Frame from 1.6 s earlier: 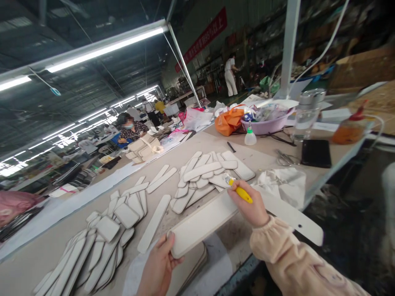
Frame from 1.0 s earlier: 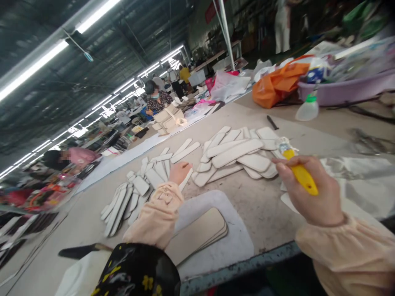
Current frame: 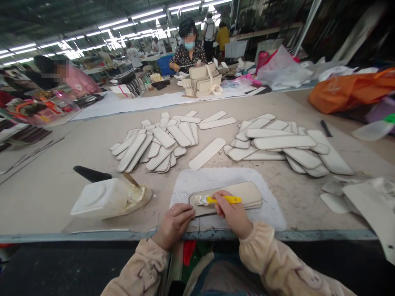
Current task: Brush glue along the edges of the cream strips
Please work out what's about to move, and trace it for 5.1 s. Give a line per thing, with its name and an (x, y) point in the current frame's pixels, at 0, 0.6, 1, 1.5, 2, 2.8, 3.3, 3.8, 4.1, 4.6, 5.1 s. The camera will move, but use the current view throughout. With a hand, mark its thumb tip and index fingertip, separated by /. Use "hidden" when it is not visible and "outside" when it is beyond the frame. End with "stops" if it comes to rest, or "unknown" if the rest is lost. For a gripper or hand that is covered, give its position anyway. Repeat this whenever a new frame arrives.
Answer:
yellow-handled glue brush: (218, 200) (248, 207) (209, 214) (271, 197) (270, 195) (306, 188) (348, 193) (349, 195) (341, 193) (309, 189) (300, 157)
thin cream lining strip: (207, 154) (207, 154) (207, 154) (207, 154) (207, 154) (207, 154) (209, 152) (211, 152) (210, 155) (232, 190) (232, 159)
left hand: (192, 217)/(197, 213) (191, 216)/(196, 213) (191, 215)/(196, 213) (192, 215)/(195, 213) (192, 216)/(196, 213) (190, 216)/(193, 210) (199, 167)/(197, 169) (200, 165)/(197, 169) (193, 154)/(192, 156) (206, 200)/(211, 197) (191, 165)/(192, 167)
right hand: (216, 193)/(213, 200) (246, 208)/(246, 211) (203, 210)/(201, 216) (264, 191)/(261, 197) (264, 190)/(261, 195) (307, 182)/(298, 185) (351, 187)/(340, 188) (347, 189)/(339, 190) (343, 188)/(329, 185) (295, 189)/(302, 188) (280, 159)/(295, 158)

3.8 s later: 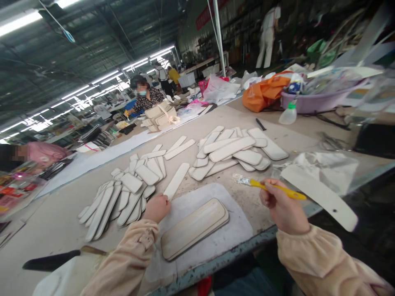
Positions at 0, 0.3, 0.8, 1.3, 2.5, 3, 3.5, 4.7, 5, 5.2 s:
yellow-handled glue brush: (270, 187) (265, 188) (240, 195) (221, 172) (225, 205) (225, 208) (223, 208) (191, 230) (193, 231) (217, 219)
thin cream lining strip: (177, 181) (174, 185) (189, 220) (187, 186) (195, 221) (197, 225) (200, 224) (194, 228) stops
left hand: (167, 201)/(166, 204) (153, 194)/(154, 196) (158, 247)/(161, 242) (151, 208)/(154, 208) (162, 237)/(161, 236) (165, 236)/(163, 234) (161, 244)/(159, 240) (166, 245)/(161, 241) stops
right hand: (266, 183)/(264, 185) (262, 184)/(258, 183) (228, 201)/(239, 194) (208, 179)/(221, 172) (217, 211)/(222, 211) (219, 212)/(221, 212) (216, 214)/(223, 212) (187, 249)/(188, 242) (188, 256)/(190, 241) (212, 237)/(213, 229)

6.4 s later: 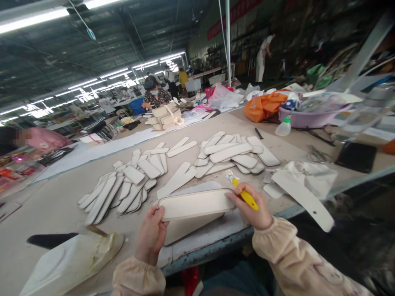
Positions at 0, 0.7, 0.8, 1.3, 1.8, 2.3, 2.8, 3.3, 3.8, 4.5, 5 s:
yellow-handled glue brush: (243, 192) (277, 153) (270, 161) (221, 199) (177, 225) (216, 209) (168, 239) (202, 212) (214, 210) (232, 207) (184, 247)
dark-edged cream strip: (196, 204) (230, 154) stops
thin cream lining strip: (196, 204) (230, 154) stops
left hand: (165, 206)/(162, 206) (207, 151)/(207, 151) (206, 151)/(204, 151) (161, 245)/(162, 236) (161, 245)/(164, 241) stops
right hand: (230, 195)/(238, 195) (260, 156)/(267, 154) (257, 163)/(262, 161) (219, 198)/(215, 199) (174, 220)/(175, 226) (209, 208)/(211, 209) (162, 239)/(163, 245) (196, 210)/(198, 214) (207, 207)/(207, 212) (228, 204)/(228, 209) (183, 249)/(183, 248)

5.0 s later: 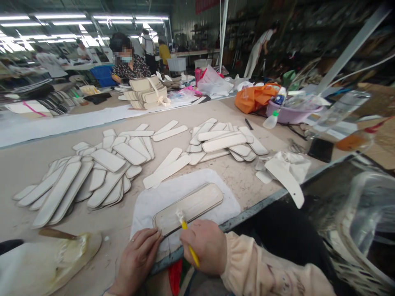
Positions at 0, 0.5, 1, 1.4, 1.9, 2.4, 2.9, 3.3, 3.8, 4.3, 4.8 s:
yellow-handled glue brush: (188, 238) (245, 187) (257, 179) (259, 178) (247, 183) (231, 190) (223, 189) stops
thin cream lining strip: (167, 171) (167, 171) (173, 167) (172, 167) (203, 215) (195, 212) (191, 208) stops
left hand: (159, 241)/(162, 235) (157, 234)/(158, 235) (160, 181)/(159, 180) (157, 175)/(157, 178) (177, 234)/(178, 240) (168, 229)/(163, 225) (165, 215)/(159, 215) (161, 219)/(156, 212) (158, 237)/(164, 227) (158, 225)/(156, 216) (160, 223)/(160, 216)
right hand: (187, 241)/(187, 240) (240, 182)/(237, 186) (257, 176)/(253, 177) (258, 175)/(254, 176) (243, 190)/(246, 185) (222, 197)/(228, 195) (217, 193)/(220, 193) stops

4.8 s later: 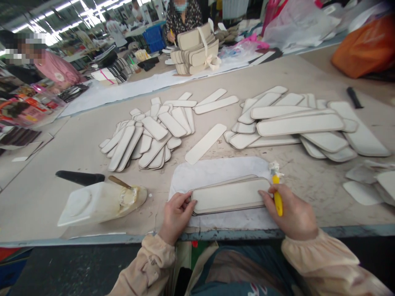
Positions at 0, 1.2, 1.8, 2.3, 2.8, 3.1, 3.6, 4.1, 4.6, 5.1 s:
yellow-handled glue brush: (276, 191) (291, 188) (267, 197) (268, 197) (270, 199) (287, 188) (292, 192) (364, 200) outside outside
thin cream lining strip: (231, 197) (224, 196) (220, 196) (228, 192) (223, 193) (224, 191) (224, 193) (236, 190) (253, 169) (262, 173)
dark-edged cream strip: (231, 197) (231, 197) (231, 197) (231, 197) (231, 197) (231, 197) (233, 200) (249, 201) (270, 175) (281, 176)
left hand: (194, 201)/(194, 194) (195, 206)/(198, 199) (196, 206)/(198, 199) (232, 221)/(229, 200) (204, 225)/(200, 202) (200, 208)/(201, 200) (199, 205)/(197, 188) (202, 201)/(199, 191) (220, 181)/(223, 177) (242, 176)/(239, 177)
right hand: (263, 192)/(271, 192) (271, 194)/(276, 194) (254, 211)/(258, 205) (257, 211)/(262, 206) (258, 210)/(264, 206) (269, 196)/(276, 191) (276, 200)/(284, 198) (323, 205)/(349, 199) (377, 173)/outside outside

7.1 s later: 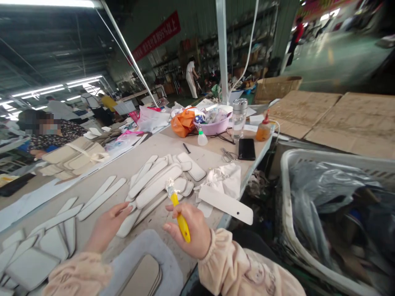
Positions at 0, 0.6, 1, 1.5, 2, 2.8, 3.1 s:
yellow-handled glue brush: (178, 212) (162, 249) outside outside outside outside outside
left hand: (134, 213)/(132, 210) outside outside outside outside outside outside
right hand: (169, 226)/(176, 219) (159, 259)/(158, 250) outside outside outside outside (117, 291)/outside

